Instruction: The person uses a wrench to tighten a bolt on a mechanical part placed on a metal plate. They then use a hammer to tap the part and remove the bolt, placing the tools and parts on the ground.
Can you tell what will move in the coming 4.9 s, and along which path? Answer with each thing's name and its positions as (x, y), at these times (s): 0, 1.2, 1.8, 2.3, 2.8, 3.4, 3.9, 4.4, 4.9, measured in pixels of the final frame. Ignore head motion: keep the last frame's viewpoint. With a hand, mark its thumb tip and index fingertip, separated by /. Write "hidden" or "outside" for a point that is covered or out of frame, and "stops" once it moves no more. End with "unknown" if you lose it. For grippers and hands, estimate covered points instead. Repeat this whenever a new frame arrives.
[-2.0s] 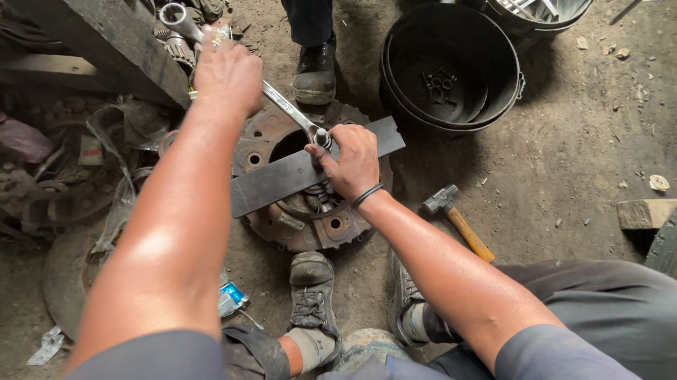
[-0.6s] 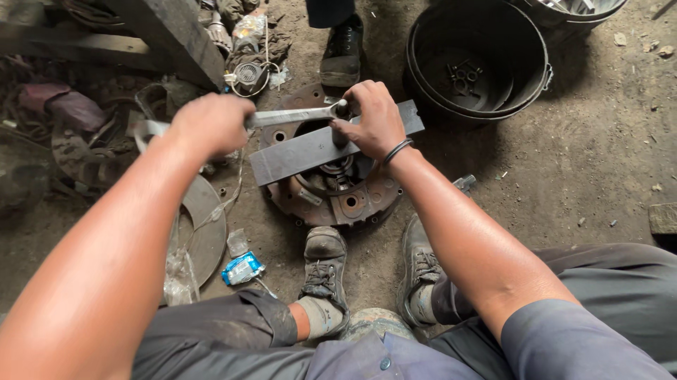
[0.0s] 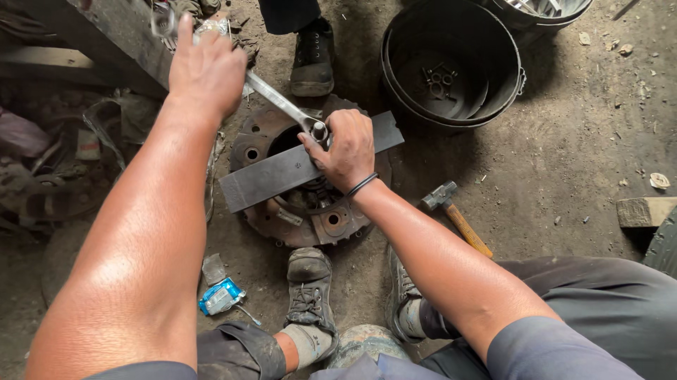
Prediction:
silver ring wrench: (243, 76) (345, 232) (405, 147) (413, 118) (415, 104) (224, 84) (281, 206) (405, 208) (371, 43)
long steel nut: (318, 133) (326, 138) (320, 128) (323, 122) (322, 122) (325, 130) (329, 139) (336, 148) (326, 129)
flat steel bar: (312, 161) (322, 169) (317, 160) (317, 160) (312, 151) (322, 157) (325, 159) (326, 170) (316, 152)
left hand: (227, 70)/(233, 65) (366, 232)/(355, 230) (449, 130)/(418, 152) (412, 134)/(403, 145) (335, 143)/(325, 116) (342, 143)/(329, 129) (322, 200)/(306, 172) (336, 172)/(309, 134) (339, 142)/(330, 124)
right hand: (301, 136)/(328, 132) (325, 154)/(320, 122) (382, 93)/(369, 66) (456, 111)/(432, 128) (446, 84)/(437, 91) (228, 75)/(234, 68) (219, 266)/(265, 242) (434, 246)/(414, 196) (392, 17)/(392, 7)

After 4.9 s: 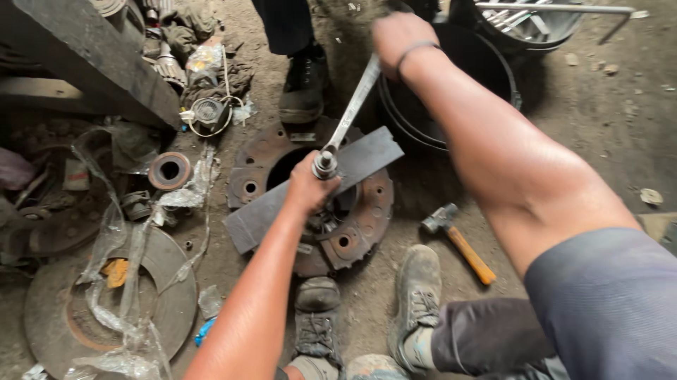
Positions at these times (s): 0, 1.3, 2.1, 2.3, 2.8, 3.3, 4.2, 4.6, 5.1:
silver ring wrench: (368, 80) (430, 227) (301, 83) (215, 154) (357, 268) (431, 155) (247, 237) (378, 252) (392, 113)
long steel nut: (325, 166) (338, 184) (323, 163) (323, 169) (337, 185) (328, 171) (327, 178) (339, 187) (329, 172)
flat steel bar: (315, 190) (324, 208) (301, 192) (315, 195) (324, 201) (317, 203) (317, 195) stops
left hand: (339, 178)/(328, 160) (335, 210)/(305, 174) (341, 168)/(327, 160) (340, 176)/(325, 164) (321, 218)/(300, 195) (320, 212)/(292, 184) (329, 210)/(296, 175) (318, 217)/(292, 185) (316, 217)/(288, 185)
right hand: (389, 56)/(389, 47) (471, 257)/(468, 243) (282, 75)/(276, 41) (177, 173)/(175, 136) (342, 320)/(360, 314) (454, 159)/(481, 148) (190, 298)/(214, 247) (345, 313)/(370, 287) (343, 120)/(385, 135)

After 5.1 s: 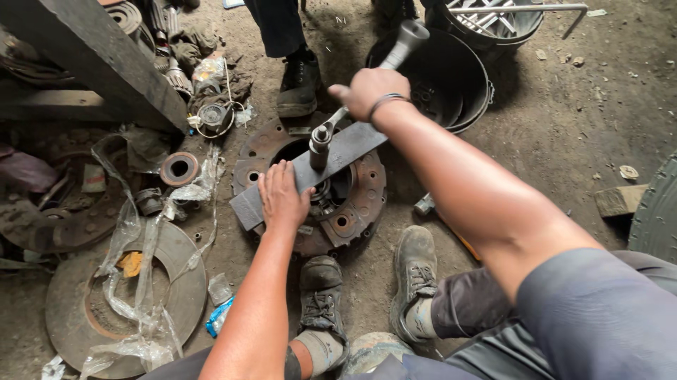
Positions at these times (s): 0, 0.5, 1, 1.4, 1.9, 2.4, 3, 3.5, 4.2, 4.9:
silver ring wrench: (368, 82) (234, 168) (378, 98) (228, 140) (369, 92) (362, 211) (354, 215) (300, 220) (397, 116) (239, 93)
left hand: (312, 189)/(287, 161) (311, 187)/(290, 162) (308, 192)/(284, 169) (309, 201)/(285, 171) (307, 203)/(283, 170) stops
right hand: (329, 90)/(365, 104) (231, 182)/(270, 157) (342, 133)/(364, 122) (270, 171)/(293, 127) (321, 119)/(354, 116) (313, 167)/(326, 149) (304, 171)/(323, 149) (296, 169)/(313, 149) (322, 131)/(347, 127) (285, 151)/(308, 126)

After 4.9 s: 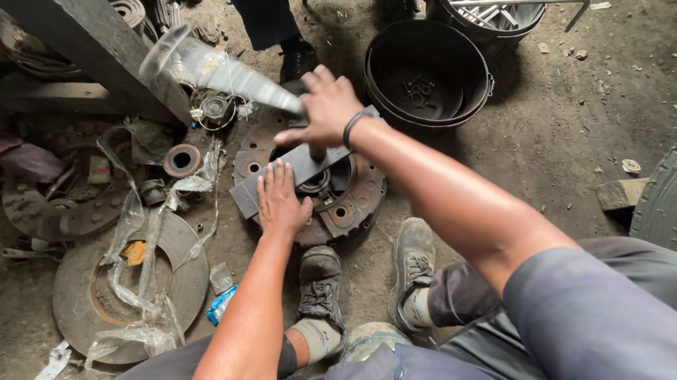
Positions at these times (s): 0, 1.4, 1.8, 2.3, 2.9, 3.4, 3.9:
silver ring wrench: (238, 80) (269, 64) (329, 65) (284, 54) (339, 217) (313, 210) (286, 56)
left hand: (307, 198)/(284, 161) (303, 198)/(284, 163) (305, 202)/(285, 166) (306, 199)/(286, 166) (306, 200)/(284, 168) (286, 183)/(263, 169) (298, 178)/(278, 157)
right hand: (283, 138)/(308, 115) (280, 116)/(310, 112) (303, 117)/(331, 107) (290, 129)/(321, 114) (297, 192)/(300, 164) (312, 106)/(325, 85) (363, 122)/(364, 112)

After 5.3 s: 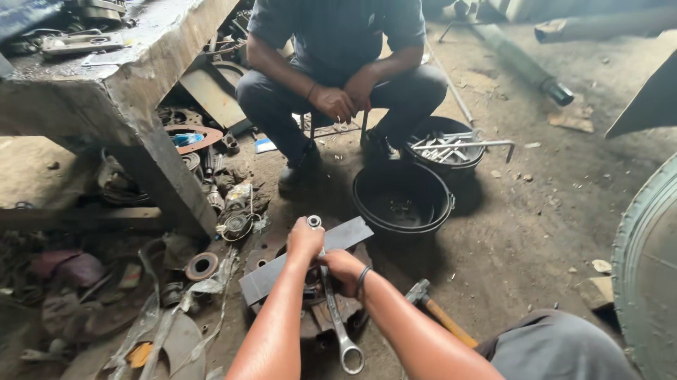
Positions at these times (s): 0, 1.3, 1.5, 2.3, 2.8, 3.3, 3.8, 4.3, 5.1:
silver ring wrench: (331, 296) (394, 318) (402, 323) (399, 253) (432, 302) (431, 300) (428, 313) stops
long steel nut: (314, 224) (315, 218) (311, 214) (306, 226) (307, 223) (317, 206) (350, 260) (334, 274) (346, 277)
left hand: (319, 225)/(308, 219) (326, 217)/(315, 207) (321, 215)/(312, 207) (302, 231)/(304, 223) (317, 228)/(309, 219) (331, 210)/(323, 208) (353, 265)/(347, 256) (337, 279)/(336, 271) (312, 251)/(297, 237)
right hand: (312, 258)/(307, 265) (386, 296)/(385, 297) (396, 301)/(394, 302) (398, 264)/(401, 263) (420, 299)/(423, 299) (421, 294)/(427, 295) (354, 247)/(345, 261) (343, 268)/(344, 275) (346, 265)/(341, 268)

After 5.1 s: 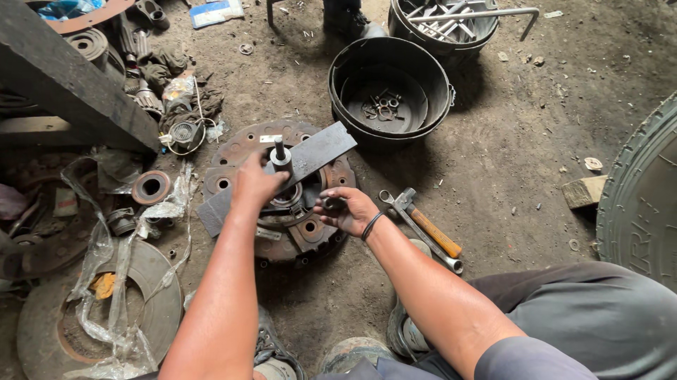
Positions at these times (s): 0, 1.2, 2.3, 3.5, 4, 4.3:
long steel nut: (331, 205) hidden (457, 181) (484, 197) stops
cylindrical metal spacer sleeve: (281, 164) (329, 189) (444, 185) (466, 201) stops
left hand: (288, 175)/(267, 156) (345, 193)/(329, 185) (371, 214)/(363, 188) (357, 228)/(351, 217) (355, 232)/(350, 221) (354, 233)/(350, 222)
right hand: (331, 190)/(325, 194) (350, 175)/(352, 178) (443, 184)/(458, 183) (472, 197)/(484, 191) (472, 189)/(488, 187) (473, 193)/(490, 189)

